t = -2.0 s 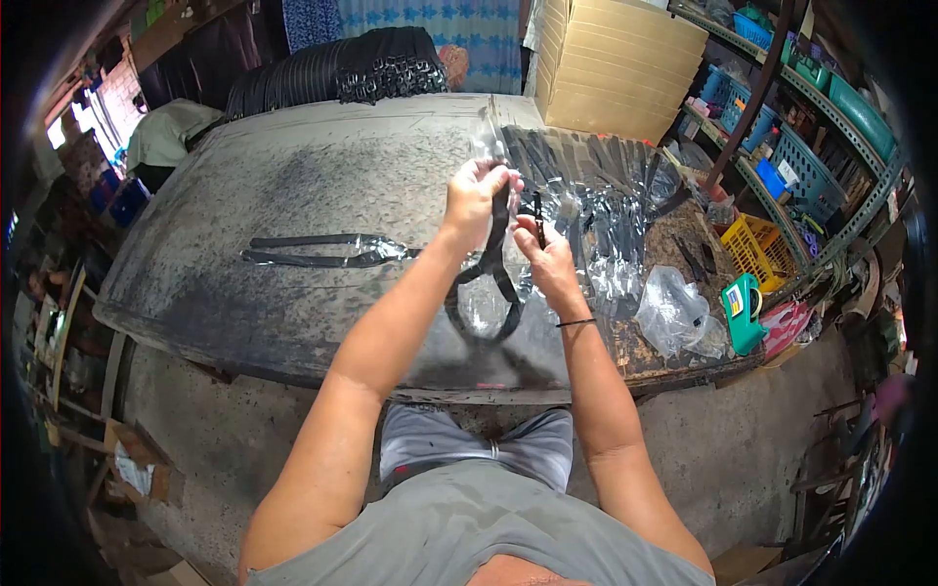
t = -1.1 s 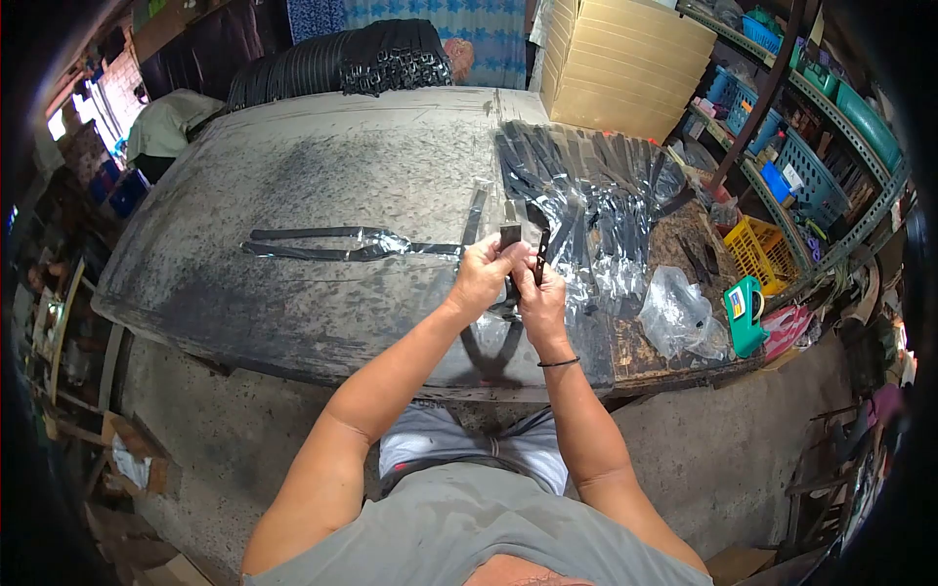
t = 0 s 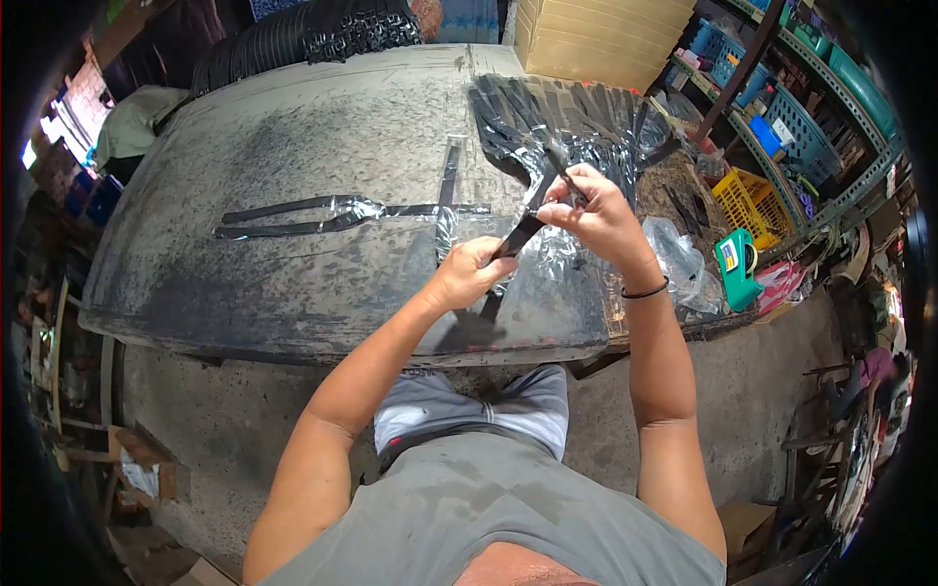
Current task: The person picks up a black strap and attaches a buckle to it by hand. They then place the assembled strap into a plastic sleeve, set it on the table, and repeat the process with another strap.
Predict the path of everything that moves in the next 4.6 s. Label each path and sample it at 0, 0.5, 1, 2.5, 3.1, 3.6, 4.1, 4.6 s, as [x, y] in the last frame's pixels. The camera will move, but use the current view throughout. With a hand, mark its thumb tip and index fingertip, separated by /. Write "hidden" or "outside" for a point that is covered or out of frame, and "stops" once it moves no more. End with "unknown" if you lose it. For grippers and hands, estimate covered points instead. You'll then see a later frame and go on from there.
black Y-shaped strap in clear plastic sleeve: [491, 271] [489, 288] [485, 299] [487, 290] [488, 290] [481, 297] [484, 293] [481, 288]
black buckle piece: [564, 176] [564, 196] [585, 232] [537, 295] [543, 278] [538, 286] [536, 279] [559, 274]
left hand: [517, 264]/[517, 251] [543, 236]/[552, 218] [523, 241]/[528, 239] [532, 306]/[552, 287] [534, 290]/[539, 286] [532, 298]/[533, 295] [535, 294]/[531, 278] [541, 292]/[535, 269]
right hand: [541, 216]/[548, 201] [538, 232]/[540, 232] [589, 210]/[575, 217] [551, 257]/[532, 281] [552, 266]/[558, 276] [546, 272]/[550, 279] [545, 261]/[553, 277] [560, 255]/[559, 287]

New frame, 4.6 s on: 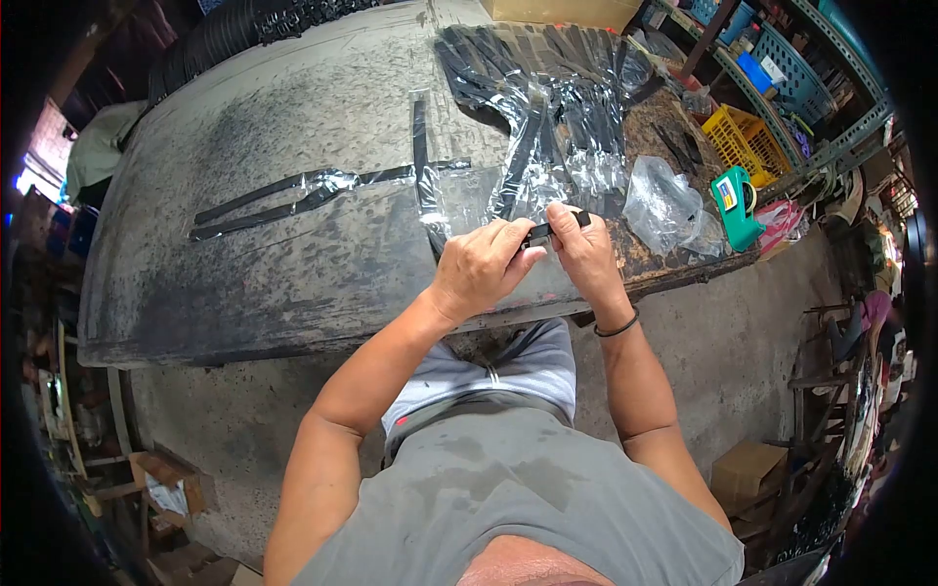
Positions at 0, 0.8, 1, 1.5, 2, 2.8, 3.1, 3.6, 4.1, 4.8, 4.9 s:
black Y-shaped strap in clear plastic sleeve: [469, 252] [470, 256] [467, 256] [473, 264] [474, 247] [502, 272] [601, 321] [739, 322] [626, 228] [308, 219] [306, 220]
black buckle piece: [554, 227] [552, 240] [552, 241] [557, 222] [552, 198] [600, 223] [817, 258] [879, 213] [771, 139] hidden hidden
left hand: [536, 249]/[526, 224] [532, 257]/[522, 245] [527, 253]/[520, 238] [515, 267]/[513, 211] [524, 226]/[530, 235] [565, 296]/[578, 281] [568, 387]/[603, 355] [501, 444]/[546, 426] [395, 393]/[403, 381] [226, 269]/[194, 254] [233, 266]/[202, 253]
right hand: [553, 206]/[555, 242] [546, 231]/[555, 254] [550, 227]/[553, 258] [577, 200]/[579, 210] [562, 174]/[570, 169] [617, 211]/[628, 200] [859, 264]/[846, 243] unknown

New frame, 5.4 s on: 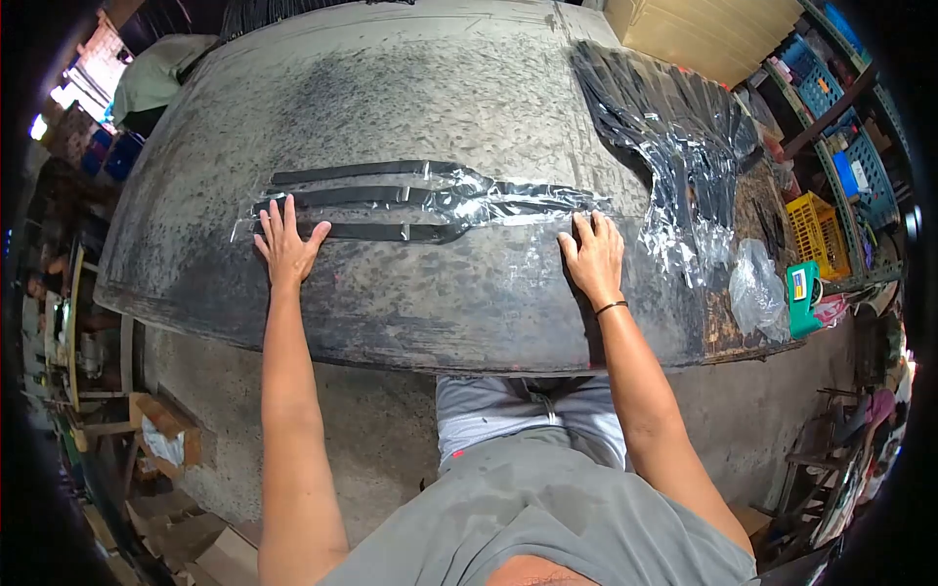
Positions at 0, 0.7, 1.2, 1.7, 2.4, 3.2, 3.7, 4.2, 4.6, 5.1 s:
black buckle piece: hidden hidden hidden hidden hidden hidden hidden [758, 323] [748, 350] [790, 290]
left hand: [327, 225]/[289, 198] [289, 214]/[263, 206] [295, 243]/[262, 227] [350, 307]/[321, 291] [351, 307]/[324, 293] [355, 310]/[325, 296] [352, 310]/[325, 295] [352, 308]/[324, 293] [353, 310]/[332, 296] [626, 295]/[643, 275]

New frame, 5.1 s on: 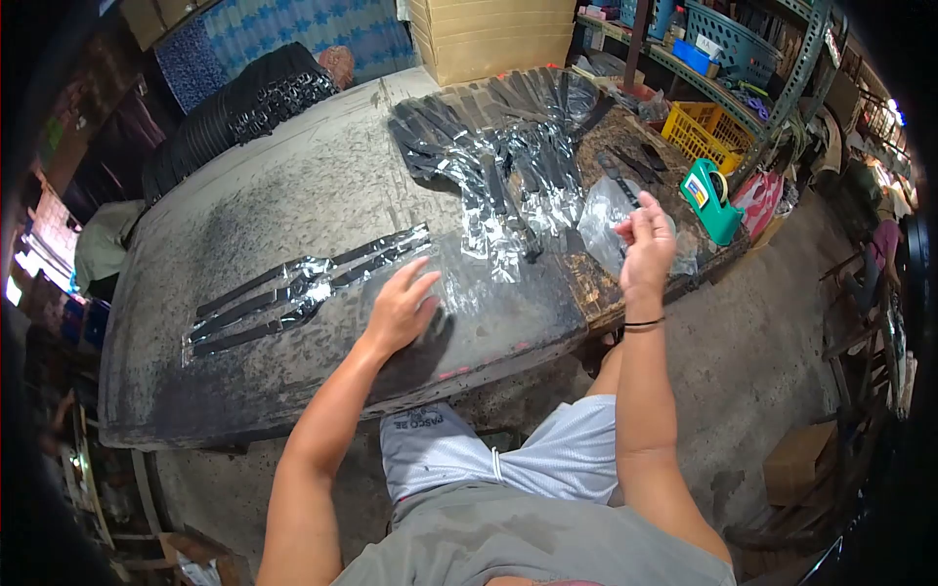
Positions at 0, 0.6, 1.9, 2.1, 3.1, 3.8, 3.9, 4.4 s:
black Y-shaped strap in clear plastic sleeve: hidden [506, 217] [442, 325] [450, 336] [474, 359] [460, 341] [460, 339] [478, 352]
black buckle piece: [629, 195] [603, 198] [459, 329] [468, 336] [507, 263] [548, 274] [556, 292] [539, 349]
left hand: [433, 299]/[435, 275] [492, 206]/[508, 196] [428, 283]/[438, 276] [453, 306]/[460, 304] [501, 370]/[503, 352] [488, 320]/[496, 307] [488, 320]/[498, 309] [515, 338]/[521, 317]
right hand: [640, 214]/[640, 200] [609, 215]/[607, 214] [462, 340]/[464, 352] [460, 338]/[461, 352] [506, 287]/[504, 289] [571, 314]/[573, 283] [574, 331]/[577, 308] [587, 365]/[589, 361]

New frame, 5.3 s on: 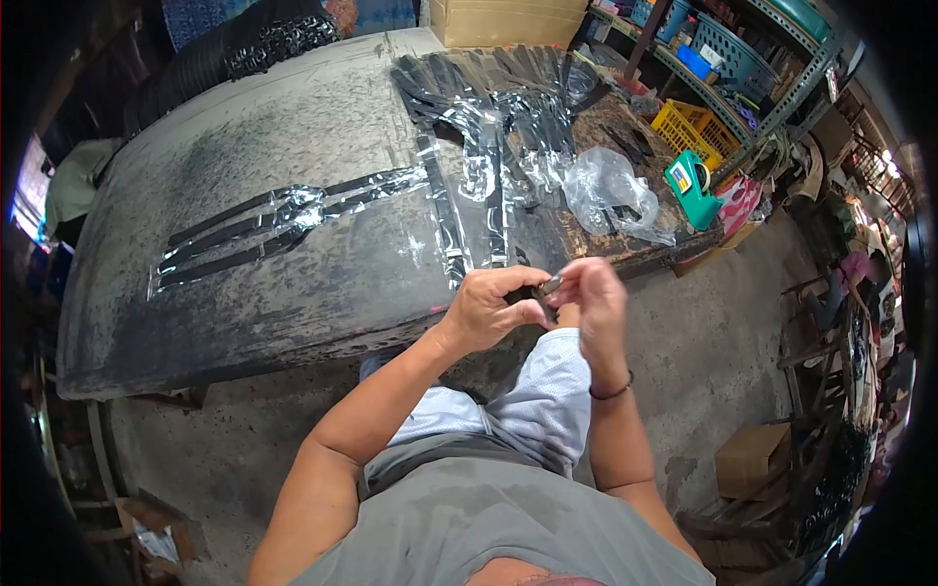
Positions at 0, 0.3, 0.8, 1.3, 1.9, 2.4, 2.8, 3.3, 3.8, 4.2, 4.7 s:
left hand: [548, 306]/[550, 280] [540, 337]/[544, 324] [539, 319]/[538, 286] [537, 314]/[538, 312] [523, 299]/[522, 301] [536, 297]/[530, 275] [532, 291]/[543, 296] [533, 288]/[536, 276] [535, 295]/[537, 278] [536, 300]/[538, 283] [543, 307]/[543, 286]
right hand: [592, 269]/[557, 275] [548, 264]/[540, 276] [567, 272]/[566, 281] [562, 285]/[560, 294] [534, 286]/[545, 298] [563, 264]/[554, 288] [546, 249]/[547, 279] [556, 256]/[554, 262] [560, 264]/[554, 259] [565, 276]/[561, 256] [567, 277]/[553, 252]

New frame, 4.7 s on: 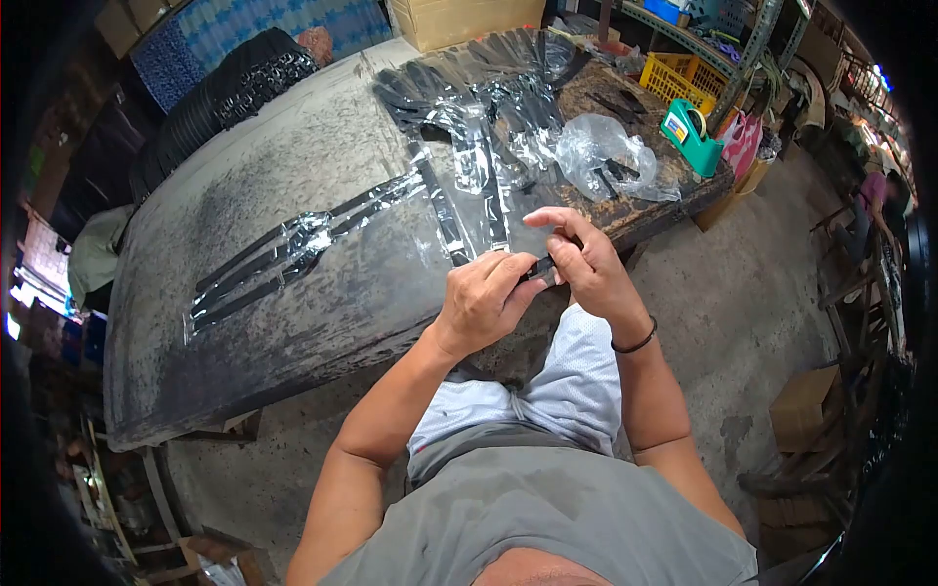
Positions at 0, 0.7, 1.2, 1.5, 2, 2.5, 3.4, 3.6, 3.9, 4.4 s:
black Y-shaped strap in clear plastic sleeve: [487, 281] [476, 269] [471, 272] [472, 274] [471, 277] [465, 276] [486, 287] [483, 279] [508, 280] [546, 355]
black buckle piece: [545, 264] [541, 258] [541, 259] [535, 264] [533, 270] [531, 266] [532, 230] [522, 221] [530, 214] [755, 192]
left hand: [535, 281]/[529, 260] [537, 276]/[526, 245] [526, 278]/[523, 257] [522, 276]/[515, 258] [521, 284]/[514, 266] [517, 278]/[513, 261] [516, 285]/[524, 279] [514, 256]/[525, 255] [522, 228]/[543, 236] [552, 405]/[576, 375]
right hand: [552, 247]/[533, 225] [557, 244]/[550, 211] [553, 241]/[534, 212] [550, 253]/[547, 215] [547, 258]/[537, 212] [543, 256]/[531, 204] [527, 205]/[533, 176] [516, 198]/[526, 178] [534, 218]/[529, 198] [790, 173]/[796, 142]

